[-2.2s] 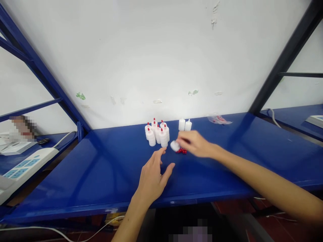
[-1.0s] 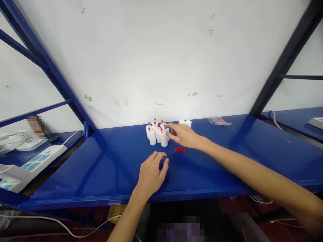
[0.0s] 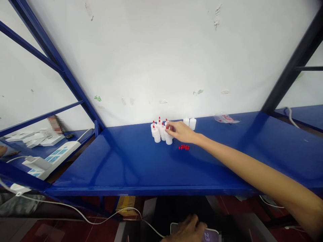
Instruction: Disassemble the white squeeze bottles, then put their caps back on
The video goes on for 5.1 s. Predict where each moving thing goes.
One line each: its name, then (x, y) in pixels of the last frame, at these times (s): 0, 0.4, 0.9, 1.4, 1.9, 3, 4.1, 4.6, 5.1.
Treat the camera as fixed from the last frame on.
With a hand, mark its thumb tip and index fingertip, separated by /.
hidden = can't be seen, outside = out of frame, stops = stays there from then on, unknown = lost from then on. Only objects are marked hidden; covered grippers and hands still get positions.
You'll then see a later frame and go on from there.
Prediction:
white squeeze bottle: (169, 137) (168, 139) (165, 153) (166, 162) (164, 161) (168, 161) (169, 158) (166, 156) (164, 156)
white nozzle top: hidden hidden hidden hidden hidden (195, 128) (201, 131) stops
left hand: outside/(206, 228) (192, 200)/(196, 196) (171, 152)/(172, 148) (170, 161)/(170, 158) (171, 158)/(166, 167) (175, 159)/(171, 163) (174, 160)/(177, 155) (170, 158)/(172, 151) (170, 156)/(170, 154)
right hand: (167, 130)/(167, 132) (167, 132)/(168, 134) (169, 148)/(170, 150) (180, 134)/(187, 139) (191, 145)/(193, 145) (192, 127)/(195, 132) (173, 155)/(177, 158) (180, 138)/(189, 146) (187, 140)/(191, 143)

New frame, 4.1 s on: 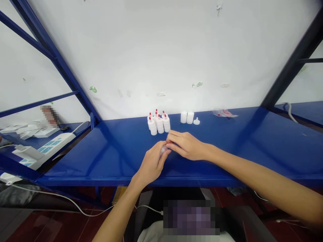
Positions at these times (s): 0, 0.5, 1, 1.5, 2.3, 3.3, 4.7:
white squeeze bottle: (164, 149) (161, 148) (160, 148) (162, 150) (157, 147) (161, 151) (161, 152)
white nozzle top: hidden hidden hidden hidden (197, 111) (197, 120) (197, 120)
left hand: (169, 150)/(172, 146) (165, 148)/(168, 142) (165, 147)/(165, 146) (168, 149)/(168, 145) (161, 145)/(161, 150) (168, 150)/(167, 152) (169, 150)/(166, 154)
right hand: (168, 146)/(172, 148) (175, 128)/(184, 137) (183, 133)/(188, 136) (179, 134)/(184, 137) (200, 108)/(203, 114) (167, 149)/(171, 149) (186, 134)/(190, 136)

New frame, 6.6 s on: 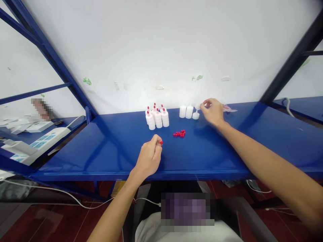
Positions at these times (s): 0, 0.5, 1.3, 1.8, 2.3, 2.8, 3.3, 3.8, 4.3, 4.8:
white nozzle top: hidden hidden hidden hidden hidden (179, 113) (200, 105) (196, 110) stops
left hand: (158, 144)/(160, 148) (165, 142)/(165, 146) (166, 147)/(171, 143) (166, 145)/(168, 145) (167, 146)/(168, 143) (162, 141)/(163, 140) (164, 143)/(167, 146) (165, 143)/(166, 142) (166, 144)/(165, 140) (168, 146)/(169, 144)
right hand: (202, 105)/(202, 106) (197, 107)/(195, 106) (172, 130)/(181, 136) (184, 128)/(188, 130) (179, 126)/(183, 131) (185, 114)/(186, 118) (204, 103)/(205, 108) (198, 103)/(199, 108) (163, 142)/(168, 144) (165, 143)/(172, 145)

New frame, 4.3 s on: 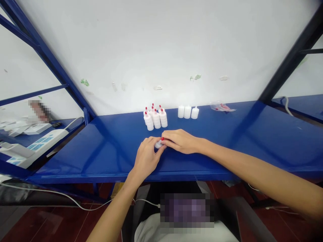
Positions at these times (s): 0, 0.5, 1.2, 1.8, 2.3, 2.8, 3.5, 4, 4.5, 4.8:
white squeeze bottle: (149, 123) (149, 123) (149, 123) (149, 123) (149, 123) (150, 123) (155, 145) (160, 147) stops
left hand: (165, 145)/(164, 141) (166, 146)/(168, 144) (167, 145)/(166, 147) (166, 146)/(161, 132) (145, 115)/(143, 117) (151, 118)/(146, 117) (158, 139)/(159, 138) (163, 147)/(163, 143) (164, 149)/(166, 145) (166, 146)/(167, 144)
right hand: (161, 142)/(166, 144) (164, 143)/(170, 146) (183, 128)/(187, 132) (165, 143)/(168, 145) (203, 97)/(206, 104) (196, 103)/(198, 107) (188, 105)/(196, 110) (163, 144)/(170, 142) (167, 133)/(178, 139) (181, 126)/(185, 129)

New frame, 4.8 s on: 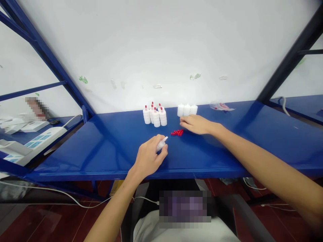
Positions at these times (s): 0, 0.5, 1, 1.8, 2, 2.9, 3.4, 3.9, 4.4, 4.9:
white nozzle top: hidden hidden hidden (195, 103) (195, 104) (181, 117) (182, 120) stops
right hand: (180, 124)/(184, 127) (179, 128)/(183, 131) (164, 143)/(167, 144) (195, 100)/(196, 98) (194, 100)/(195, 100) (167, 134)/(178, 136) (164, 136)/(172, 141) (185, 128)/(185, 128) (179, 129)/(178, 129) (177, 117)/(178, 120)

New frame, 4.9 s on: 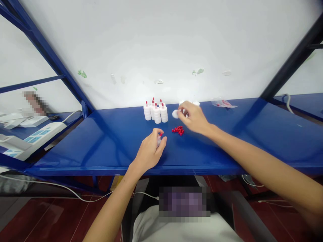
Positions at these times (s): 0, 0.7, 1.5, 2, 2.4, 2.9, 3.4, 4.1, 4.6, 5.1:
white nozzle top: (176, 114) (183, 112) (182, 112) (182, 113) (182, 114) (182, 114) (182, 114) (182, 114) (182, 114) hidden
white nozzle top: hidden hidden hidden hidden hidden hidden hidden (174, 115) (183, 110) (180, 111)
left hand: (166, 138)/(164, 134) (167, 140)/(167, 141) (167, 141)/(167, 142) (165, 141)/(168, 133) (166, 142)/(164, 144) (165, 138)/(165, 141) (160, 137)/(161, 145) (166, 137)/(164, 136) (156, 138)/(161, 142) (166, 138)/(164, 133)
right hand: (178, 113)/(179, 116) (184, 110)/(183, 108) (184, 109)/(182, 110) (175, 119)/(175, 119) (164, 142)/(166, 142) (177, 122)/(183, 126) (181, 123)/(185, 129) (177, 112)/(179, 118) (184, 106)/(184, 107) (177, 115)/(177, 113)

